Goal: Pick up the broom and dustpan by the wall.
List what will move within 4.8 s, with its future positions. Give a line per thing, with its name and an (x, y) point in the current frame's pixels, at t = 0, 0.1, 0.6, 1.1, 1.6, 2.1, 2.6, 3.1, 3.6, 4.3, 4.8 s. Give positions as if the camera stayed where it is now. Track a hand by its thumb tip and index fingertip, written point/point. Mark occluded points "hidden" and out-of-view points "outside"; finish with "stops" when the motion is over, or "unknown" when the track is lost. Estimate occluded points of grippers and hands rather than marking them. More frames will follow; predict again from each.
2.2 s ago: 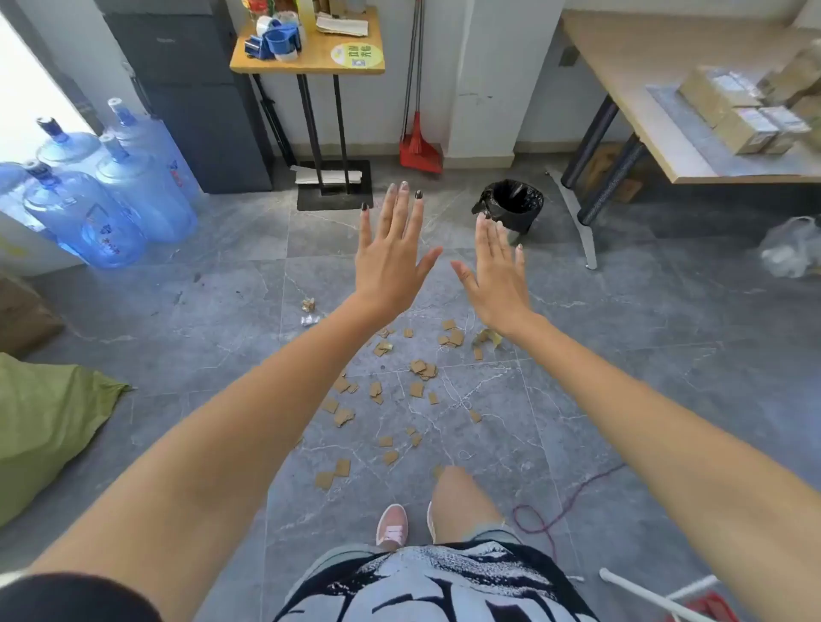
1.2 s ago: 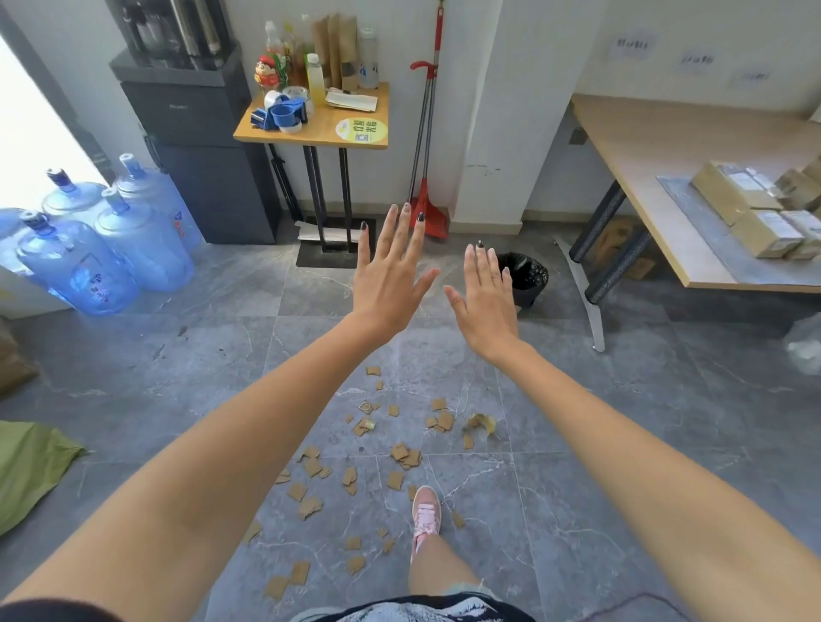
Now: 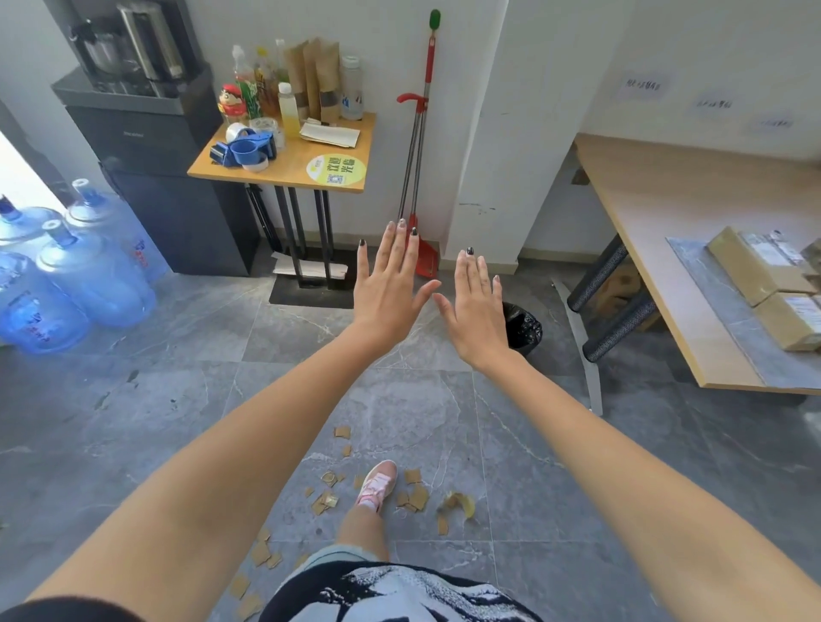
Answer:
red broom with metal pole: (419, 154) (419, 154) (419, 154) (419, 154) (419, 154) (419, 154) (419, 154) (419, 154) (419, 154) (420, 172) (422, 170)
red long-handled dustpan: (427, 260) (427, 260) (427, 260) (427, 260) (427, 260) (427, 260) (427, 260) (427, 260) (427, 260) (425, 126) (425, 125)
left hand: (437, 277)/(409, 229) (438, 262)/(413, 216) (411, 188)/(391, 156) (416, 159)/(398, 131) (446, 109)/(424, 84) (444, 92)/(423, 70) (437, 73)/(421, 57) (426, 65)/(412, 47) (420, 60)/(412, 43) (415, 102)/(411, 101) (414, 99)/(413, 101)
right hand: (438, 291)/(465, 254) (436, 277)/(463, 242) (424, 197)/(447, 173) (422, 172)/(440, 150) (445, 125)/(463, 106) (449, 111)/(462, 96) (447, 94)/(460, 81) (438, 80)/(452, 69) (435, 62)/(445, 53) (422, 75)/(425, 82) (426, 69)/(426, 74)

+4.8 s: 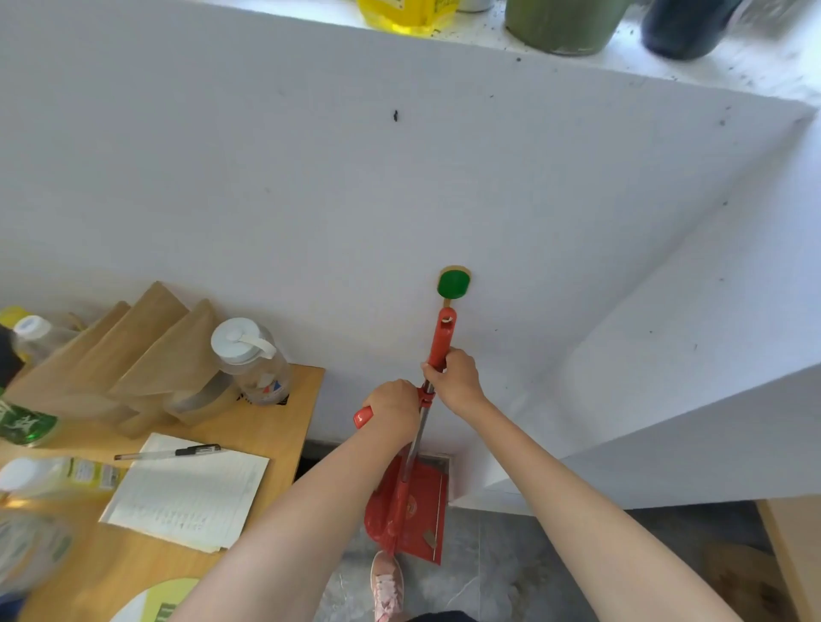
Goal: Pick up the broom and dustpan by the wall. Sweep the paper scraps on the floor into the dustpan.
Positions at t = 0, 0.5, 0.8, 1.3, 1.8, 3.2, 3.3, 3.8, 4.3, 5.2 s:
red broom with metal pole: (422, 421) (420, 451) (410, 505) outside outside outside outside outside outside outside
red long-handled dustpan: (409, 508) (411, 510) (409, 531) (394, 602) outside outside outside outside outside outside
left hand: (394, 410)/(395, 398) (382, 464)/(388, 447) (388, 547)/(374, 539) outside outside unknown
right hand: (426, 361)/(428, 363) (424, 421)/(430, 429) (409, 521)/(412, 533) outside outside unknown

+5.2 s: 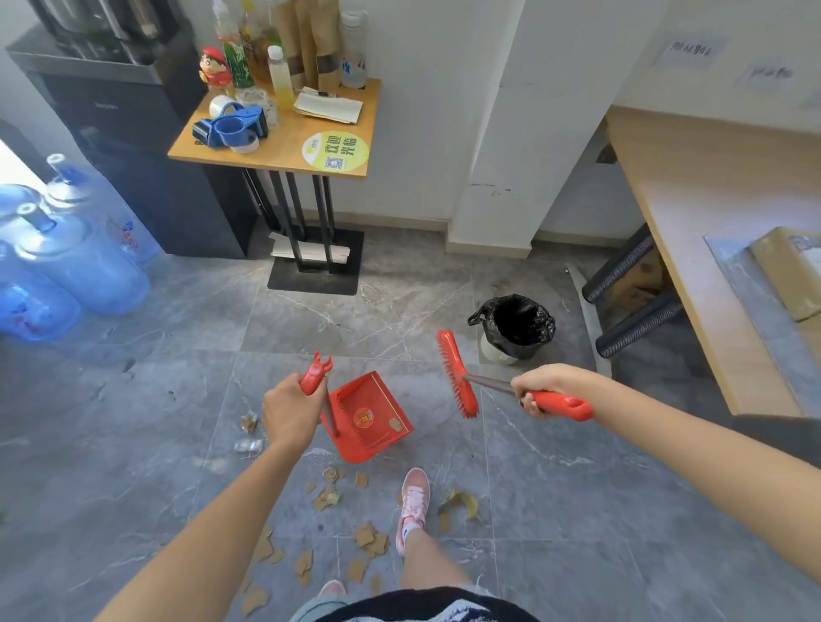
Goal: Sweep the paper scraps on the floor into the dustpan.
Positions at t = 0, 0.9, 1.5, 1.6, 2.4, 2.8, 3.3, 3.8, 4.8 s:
red broom with metal pole: (494, 383) (482, 567) outside outside outside outside outside outside outside
red long-handled dustpan: (363, 417) (322, 588) outside outside outside outside outside outside outside
brown paper scraps: (346, 528) (346, 528) (346, 528) (346, 528) outside outside stops
left hand: (324, 374)/(312, 399) (279, 540)/(252, 582) outside outside outside outside outside outside outside
right hand: (523, 397)/(519, 394) (504, 586)/(502, 593) outside outside outside outside outside outside outside

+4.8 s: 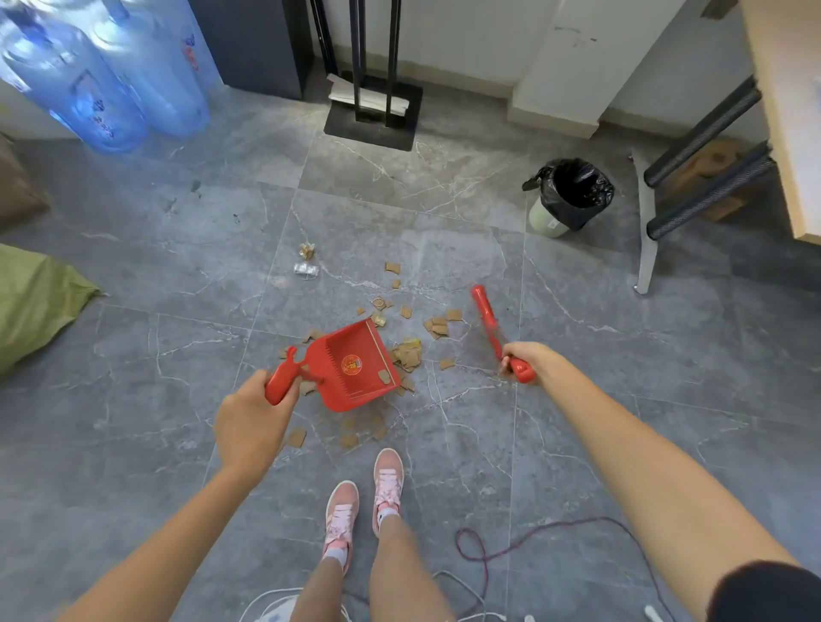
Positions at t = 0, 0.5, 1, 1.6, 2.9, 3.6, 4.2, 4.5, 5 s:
red broom with metal pole: (496, 342) (461, 368) (454, 424) (407, 279) (404, 387) (347, 302) (276, 232) (291, 253) (359, 357)
red long-handled dustpan: (350, 365) (364, 357) (344, 394) (268, 316) (239, 342) (201, 319) (165, 247) (164, 252) (183, 319)
brown paper scraps: (404, 349) (407, 339) (396, 372) (350, 341) (348, 361) (383, 372) stops
left hand: (295, 379)/(274, 406) (307, 379)/(296, 396) (291, 376)/(279, 409) (242, 302)/(224, 328) (195, 321)/(183, 347) (159, 302)/(154, 325) (144, 249)/(142, 270) (145, 257)/(142, 276) (152, 315)/(141, 343)
right hand: (508, 361)/(508, 354) (458, 415)/(460, 415) (469, 470)/(464, 469) (419, 317)/(414, 314) (442, 447)/(433, 429) (365, 347)/(368, 337) (295, 251)/(297, 254) (321, 278)/(314, 282) (406, 410)/(395, 411)

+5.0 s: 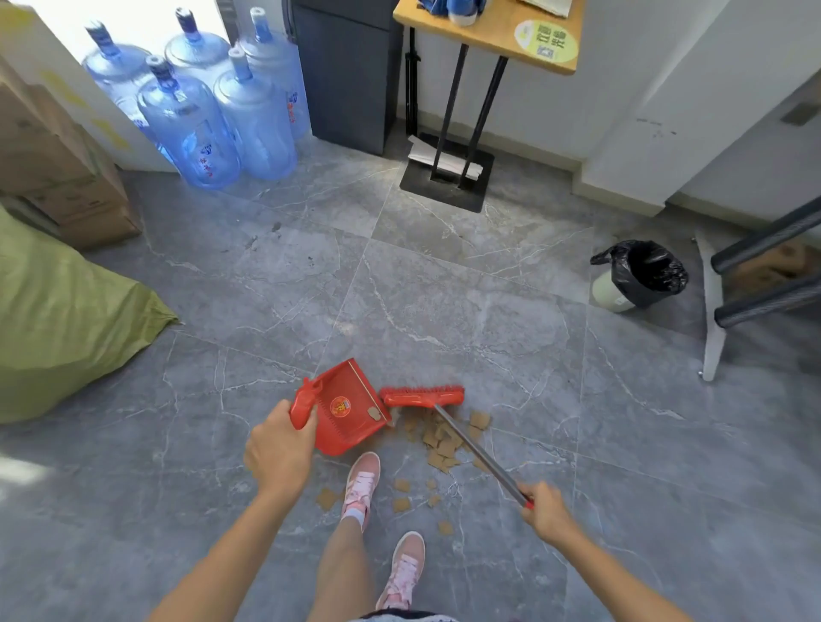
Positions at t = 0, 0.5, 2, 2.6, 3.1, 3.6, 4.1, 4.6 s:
red broom with metal pole: (475, 448) (515, 521) (275, 510) (451, 520) (450, 558) (342, 603) (355, 591) (421, 575)
red long-handled dustpan: (340, 407) (351, 486) (104, 573) (250, 524) (298, 513) (203, 534) (178, 544) (155, 501)
brown paper scraps: (440, 439) (433, 431) (433, 431) (450, 449) (452, 454) (452, 454) (452, 454) (442, 468)
left hand: (314, 401)/(300, 428) (304, 480)/(287, 509) (61, 597)/outside (208, 557)/(185, 590) (236, 526)/(212, 563) (152, 548)/(121, 589) (99, 553)/(69, 598) (38, 500)/(28, 524)
right hand: (530, 517)/(516, 515) (561, 598)/(550, 560) (303, 529)/(300, 540) (486, 555)/(494, 566) (485, 599)/(493, 612) outside outside outside

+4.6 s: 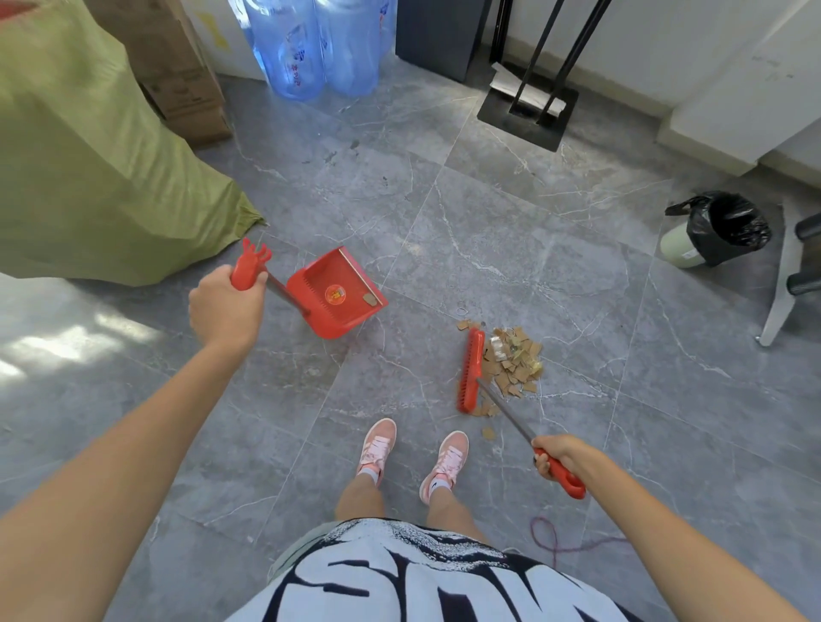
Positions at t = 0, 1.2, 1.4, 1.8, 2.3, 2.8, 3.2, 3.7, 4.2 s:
red broom with metal pole: (509, 413) (548, 327) (569, 349) (603, 380) (665, 352) (670, 414) (588, 451) (580, 388) (598, 385)
red long-handled dustpan: (333, 295) (482, 289) (502, 288) (531, 287) (550, 295) (536, 292) (530, 278) (523, 276) (512, 285)
brown paper scraps: (509, 363) (566, 331) (568, 336) (568, 347) (534, 354) (534, 354) (534, 354) (534, 354) (543, 345)
left hand: (262, 270)/(251, 290) (426, 260)/(412, 275) (448, 262)/(433, 276) (481, 258)/(466, 271) (506, 257)/(487, 261) (498, 254)/(477, 255) (492, 248)/(474, 250) (485, 244)/(465, 247) (471, 245)/(453, 247)
right hand: (539, 454)/(539, 454) (558, 349)/(569, 351) (584, 378)/(594, 383) (616, 417)/(633, 423) (689, 396)/(699, 400) (678, 459)/(686, 453) (589, 481)/(599, 477) (575, 402)/(589, 394) (610, 410)/(617, 411)

